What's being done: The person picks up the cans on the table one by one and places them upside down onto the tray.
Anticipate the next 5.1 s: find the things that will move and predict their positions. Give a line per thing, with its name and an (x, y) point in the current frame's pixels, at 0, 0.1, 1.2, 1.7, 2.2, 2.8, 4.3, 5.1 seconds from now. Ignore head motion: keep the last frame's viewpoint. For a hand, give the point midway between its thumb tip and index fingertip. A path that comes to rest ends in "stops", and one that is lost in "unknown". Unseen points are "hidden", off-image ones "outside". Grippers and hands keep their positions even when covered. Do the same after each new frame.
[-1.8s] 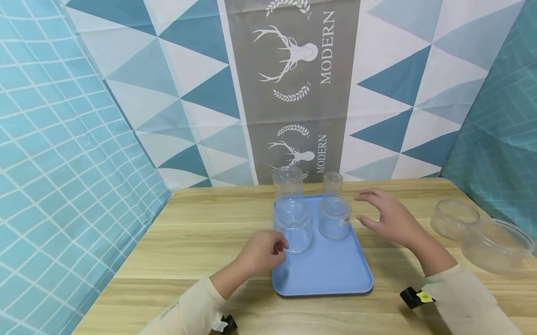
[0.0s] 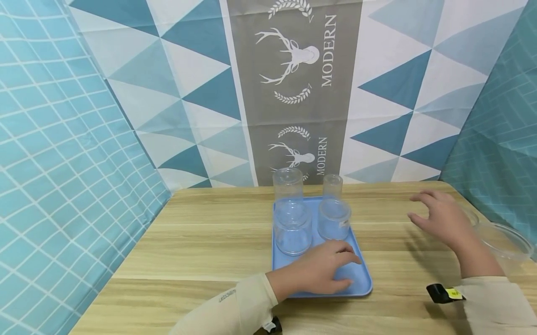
short clear plastic jar: (454, 221) (454, 221) (454, 221) (450, 220) (444, 222) (436, 223) (406, 228) (389, 227)
left hand: (354, 275) (356, 275) (368, 279) (373, 282) (375, 279) (378, 273) (367, 250) (358, 241)
right hand: (410, 209) (415, 209) (432, 213) (436, 215) unknown

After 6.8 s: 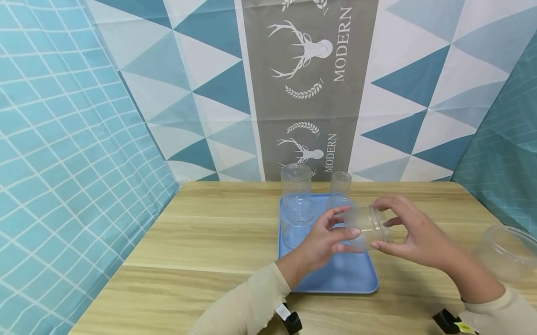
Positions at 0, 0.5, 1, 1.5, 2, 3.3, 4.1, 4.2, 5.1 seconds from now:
short clear plastic jar: (367, 229) (362, 227) (351, 226) (338, 228) (327, 233) (310, 251) (303, 263) stops
left hand: (352, 220) (348, 219) (342, 218) (334, 223) (328, 232) (315, 249) (312, 266) stops
right hand: (371, 228) (366, 228) (361, 230) (363, 227) (364, 224) (365, 239) (360, 246) stops

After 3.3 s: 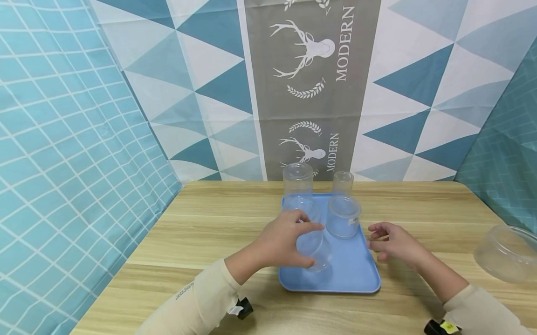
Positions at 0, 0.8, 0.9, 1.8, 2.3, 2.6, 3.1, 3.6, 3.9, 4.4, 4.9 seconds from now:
short clear plastic jar: (311, 250) (305, 263) stops
left hand: (317, 248) (314, 265) (314, 266) (313, 265) (316, 259) (316, 257) (328, 257) (343, 267) (353, 273) (369, 273) (378, 274)
right hand: (367, 239) (362, 246) (362, 246) (365, 248) (365, 248) (366, 247) (368, 242) (389, 233) (407, 231) (439, 229) (458, 229)

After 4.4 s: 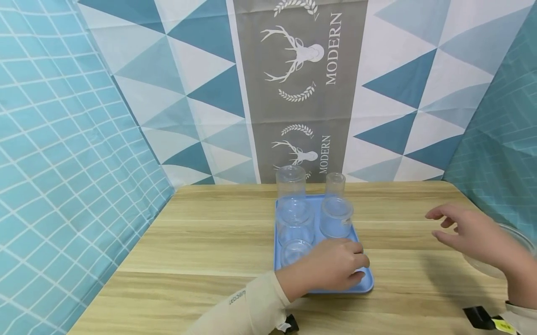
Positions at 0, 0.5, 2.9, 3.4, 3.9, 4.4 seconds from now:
large clear plastic jar: (500, 250) (500, 250) hidden hidden (464, 247) (451, 247)
left hand: (361, 273) (370, 274) (403, 266) (407, 261) (406, 255) (402, 248)
right hand: (427, 227) (446, 227) unknown

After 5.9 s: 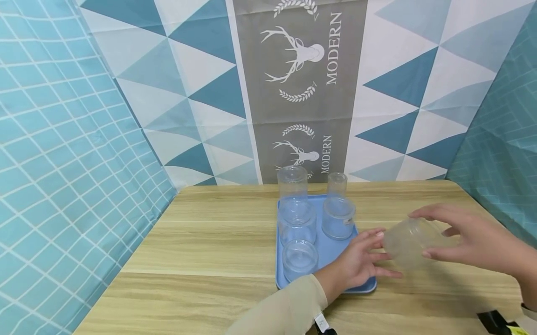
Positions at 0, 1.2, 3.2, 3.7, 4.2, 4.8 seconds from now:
large clear plastic jar: (415, 243) (393, 235) (359, 226) (354, 231) (351, 244) (345, 252)
left hand: (386, 234) (370, 226) (343, 210) (340, 216) (351, 234) (357, 253)
right hand: (414, 237) (415, 229) (372, 248) (362, 250) (356, 246) (356, 250)

